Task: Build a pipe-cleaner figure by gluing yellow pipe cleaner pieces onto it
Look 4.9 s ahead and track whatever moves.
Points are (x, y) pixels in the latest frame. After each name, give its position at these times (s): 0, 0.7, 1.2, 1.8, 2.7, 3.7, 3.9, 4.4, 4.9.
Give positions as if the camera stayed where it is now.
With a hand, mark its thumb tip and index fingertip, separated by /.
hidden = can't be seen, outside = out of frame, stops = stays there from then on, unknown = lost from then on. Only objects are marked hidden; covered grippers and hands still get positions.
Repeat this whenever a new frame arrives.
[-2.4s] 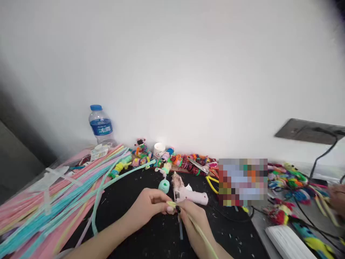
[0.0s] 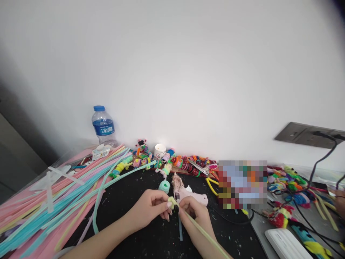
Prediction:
pale yellow pipe cleaner: (189, 217) (194, 214) (193, 217) (193, 226) (192, 221) (193, 231) (190, 232) (182, 241) (186, 222)
left hand: (174, 204)/(172, 212) (174, 199)/(171, 210) (176, 210)/(174, 211) (172, 204)/(165, 211) (175, 207)/(168, 211) (170, 220)/(163, 225) (170, 231)/(163, 233) (178, 230)/(171, 237) (174, 202)/(169, 212)
right hand: (178, 207)/(179, 213) (182, 201)/(183, 210) (179, 206)/(182, 218) (178, 213)/(180, 228) (178, 207)/(178, 224) (175, 215)/(177, 222) (174, 220)/(176, 232) (175, 216)/(177, 232) (177, 217)/(176, 233)

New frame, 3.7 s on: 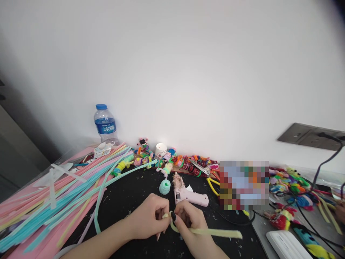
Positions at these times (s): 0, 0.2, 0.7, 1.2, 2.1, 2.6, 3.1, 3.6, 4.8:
pale yellow pipe cleaner: (193, 231) (190, 232) (182, 241) (186, 221) (190, 213) (189, 221) (185, 213) (186, 207) (186, 209)
left hand: (171, 220)/(164, 224) (170, 230)/(163, 232) (178, 229)/(171, 236) (175, 202)/(169, 211) (174, 210)/(165, 215) (170, 236)/(162, 236) (176, 235)/(171, 235) (177, 215)/(175, 223) (175, 212)/(172, 224)
right hand: (175, 215)/(177, 222) (174, 219)/(176, 231) (176, 216)/(177, 231) (177, 217)/(176, 232) (180, 206)/(181, 227) (175, 215)/(177, 235) (176, 215)/(180, 233) (181, 204)/(182, 222) (180, 209)/(182, 224)

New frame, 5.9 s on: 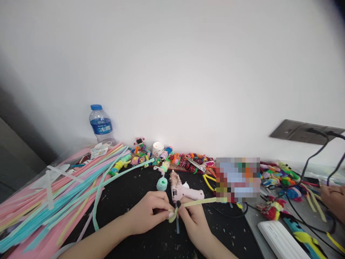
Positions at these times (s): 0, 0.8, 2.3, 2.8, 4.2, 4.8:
pale yellow pipe cleaner: (185, 206) (185, 211) (188, 214) (187, 215) (178, 207) (178, 199)
left hand: (172, 213)/(175, 220) (173, 220)/(167, 228) (171, 206)/(169, 208) (170, 198)/(170, 194) (167, 201)/(167, 206) (171, 200)/(171, 199)
right hand: (179, 203)/(181, 219) (178, 208)/(183, 223) (179, 204)/(179, 219) (177, 206)/(178, 220) (182, 198)/(184, 214) (185, 193)/(185, 211)

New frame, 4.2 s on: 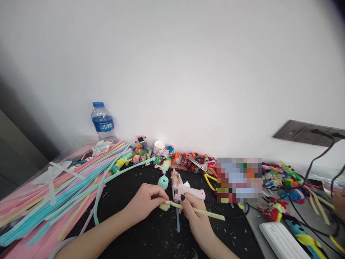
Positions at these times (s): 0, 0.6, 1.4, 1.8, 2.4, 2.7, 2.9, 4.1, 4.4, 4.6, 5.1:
pale yellow pipe cleaner: (179, 206) (179, 198) (169, 202) (175, 210) (177, 210) (176, 199) (176, 200) (175, 202) stops
left hand: (168, 200)/(168, 204) (172, 199)/(172, 198) (169, 193)/(163, 202) (175, 213)/(166, 216) (177, 217)/(170, 219) (172, 203)/(169, 207) (171, 201)/(168, 208) (170, 203)/(168, 207) (170, 204)/(167, 207) (169, 204)/(165, 209) (170, 204)/(170, 194)
right hand: (183, 197)/(185, 214) (186, 192)/(186, 210) (174, 206)/(179, 220) (180, 196)/(183, 210) (182, 192)/(185, 206) (184, 191)/(185, 204) (182, 192)/(184, 205) (180, 193)/(182, 208) (179, 194)/(181, 209) stops

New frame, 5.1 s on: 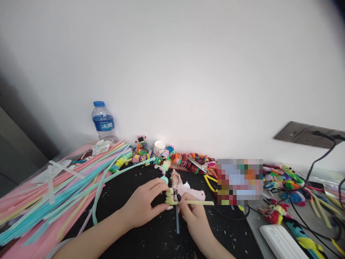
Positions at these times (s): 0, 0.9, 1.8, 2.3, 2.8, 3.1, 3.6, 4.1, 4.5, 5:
pale yellow pipe cleaner: (174, 203) (171, 217) (171, 202) (170, 202) (170, 202) (169, 203) (169, 199) (168, 203) (169, 197) (169, 197)
left hand: (169, 205)/(170, 195) (170, 223)/(164, 228) (171, 210)/(175, 199) (172, 206)/(174, 202) (171, 203)/(172, 200) (170, 205)/(169, 204) (170, 203)/(172, 195) (170, 201)/(166, 203) (171, 206)/(173, 200) (172, 193)/(168, 203)
right hand: (179, 197)/(180, 212) (172, 209)/(175, 225) (179, 200)/(181, 215) (176, 203)/(177, 217) (176, 204)/(175, 217) (175, 204)/(175, 218) (179, 203)/(177, 218) (176, 207)/(174, 222) (182, 200)/(180, 218) (175, 208)/(173, 222)

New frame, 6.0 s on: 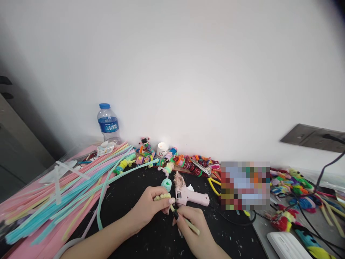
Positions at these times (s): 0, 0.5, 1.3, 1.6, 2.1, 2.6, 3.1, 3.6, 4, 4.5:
pale yellow pipe cleaner: (168, 197) (173, 223) (175, 201) (175, 203) (175, 205) (175, 205) (173, 213) (169, 218) (172, 207) (172, 204)
left hand: (176, 200)/(169, 209) (179, 238)/(166, 236) (174, 204)/(173, 211) (175, 209)/(174, 213) (176, 212)/(174, 218) (175, 211)/(171, 208) (175, 220)/(171, 218) (174, 225)/(163, 232) (176, 208)/(169, 219) (173, 207)/(176, 211)
right hand: (177, 213)/(177, 230) (179, 209)/(185, 230) (183, 201)/(182, 218) (180, 202)/(181, 220) (180, 202)/(182, 220) (182, 203)/(181, 221) (178, 209)/(180, 227) (177, 214)/(177, 227) (181, 205)/(181, 217) (181, 203)/(180, 217)

